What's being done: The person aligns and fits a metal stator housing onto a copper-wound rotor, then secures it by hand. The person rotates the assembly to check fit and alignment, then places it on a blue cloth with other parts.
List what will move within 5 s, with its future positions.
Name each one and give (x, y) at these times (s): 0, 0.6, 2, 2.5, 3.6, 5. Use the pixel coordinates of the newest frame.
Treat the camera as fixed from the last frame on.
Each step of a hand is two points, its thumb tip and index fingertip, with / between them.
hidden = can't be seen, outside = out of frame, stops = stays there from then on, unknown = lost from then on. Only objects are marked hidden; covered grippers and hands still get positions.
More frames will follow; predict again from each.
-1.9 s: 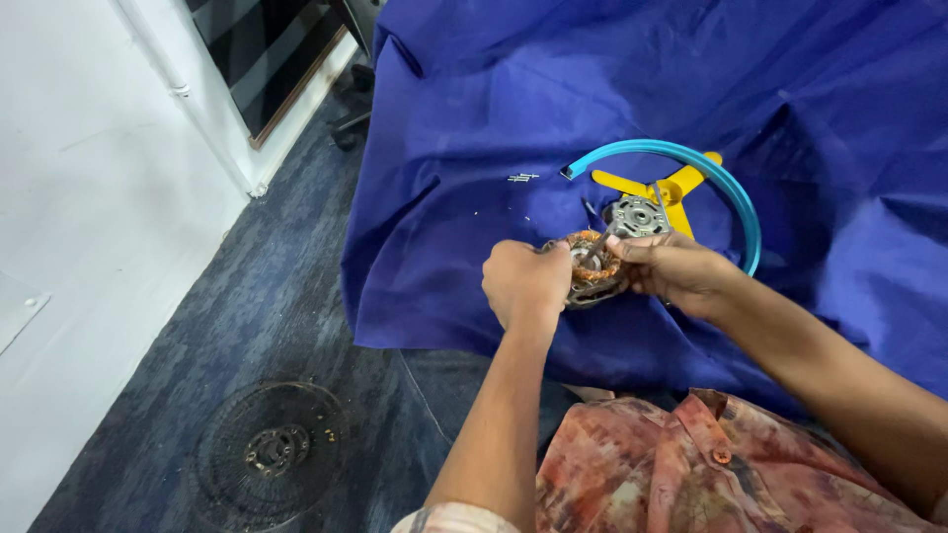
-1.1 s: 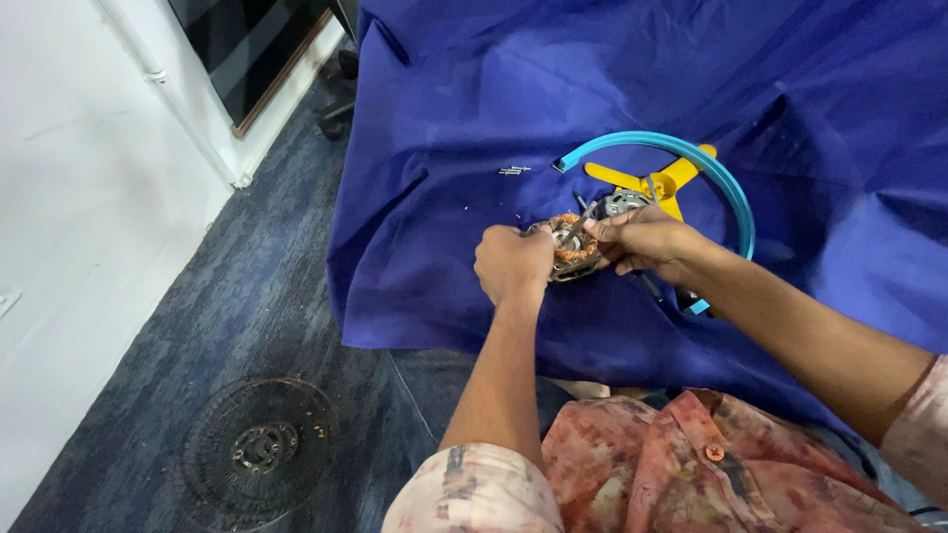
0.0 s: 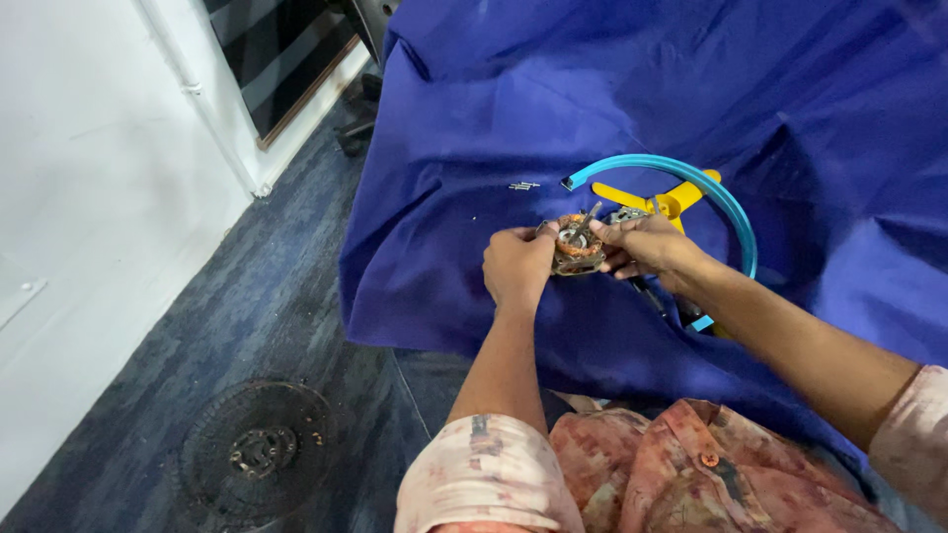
round metal motor housing cover: (627, 218) (627, 218) (640, 221) (637, 192) (582, 213) (569, 233)
right hand: (593, 223)/(598, 247) (611, 213)/(611, 238) (651, 239)/(648, 188) (652, 224)/(656, 147) (610, 240)/(599, 158) (592, 261)/(578, 184)

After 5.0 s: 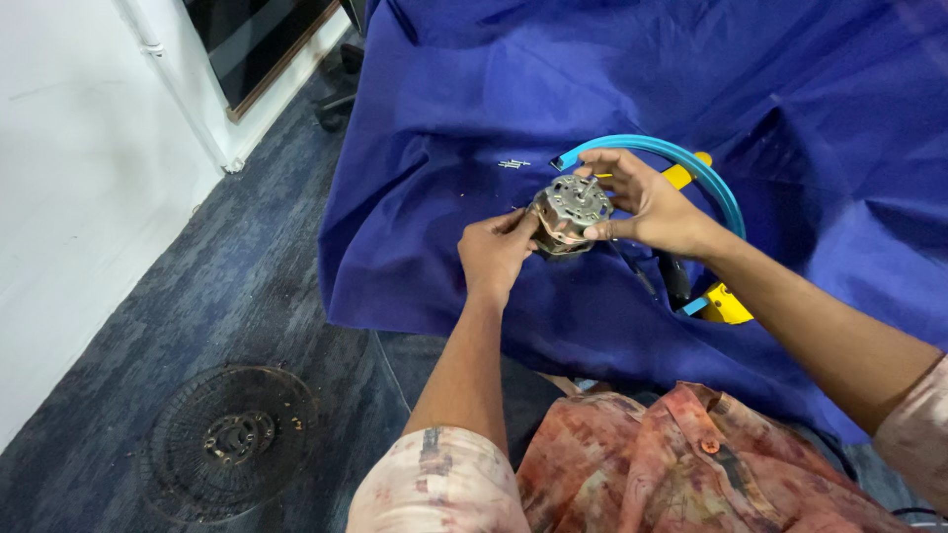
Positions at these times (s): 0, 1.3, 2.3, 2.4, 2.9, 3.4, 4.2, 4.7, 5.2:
left hand: (534, 213)/(528, 211) (561, 253)/(530, 190) (564, 254)/(529, 192) (562, 259)/(535, 202) (565, 255)/(531, 197) (565, 255)/(537, 197) (554, 253)/(531, 196) stops
right hand: (590, 240)/(578, 160) (584, 245)/(584, 170) (593, 254)/(586, 183) (594, 256)/(582, 181) (593, 257)/(581, 182) (587, 254)/(577, 195) (583, 249)/(583, 189) (584, 247)/(582, 191) (579, 249)/(587, 176)

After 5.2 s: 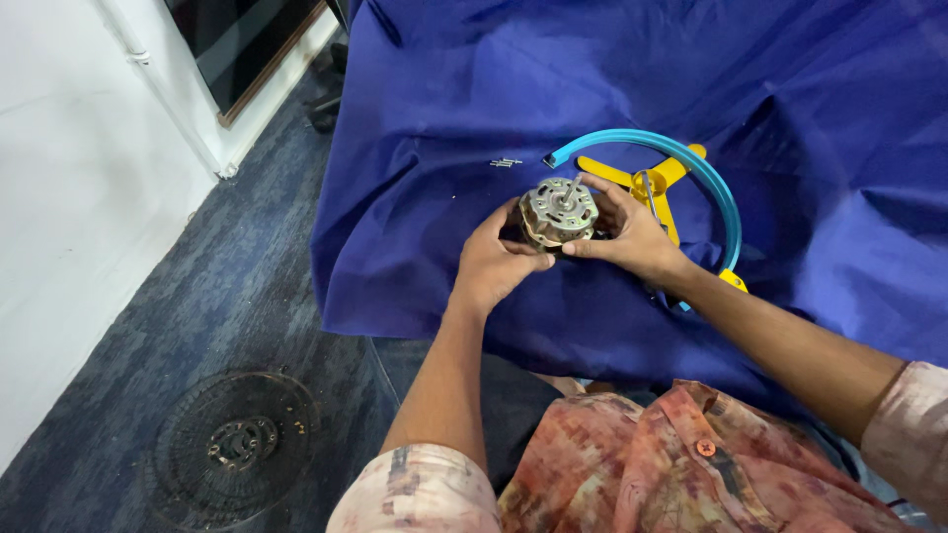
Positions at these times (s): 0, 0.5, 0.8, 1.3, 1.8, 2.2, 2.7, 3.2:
copper-wound motor body with shaft: (554, 232) (597, 218) stops
round metal motor housing cover: (560, 209) (605, 190) stops
small metal screw: hidden hidden hidden (508, 161) (594, 166) (703, 172) (702, 181) hidden
left hand: (548, 261)/(521, 198) (477, 173)/(473, 177) (490, 171)/(491, 143) (506, 170)/(492, 167) (604, 110)/(607, 113) (702, 169)/(693, 175) (711, 176)/(693, 190) (697, 186)/(700, 193)
right hand: (570, 252)/(577, 177) (631, 200)/(628, 158) (642, 182)/(636, 169) (632, 187)/(625, 172) (696, 132)/(672, 145) (713, 152)/(695, 173) (715, 168)/(694, 188) (691, 179)/(677, 195)

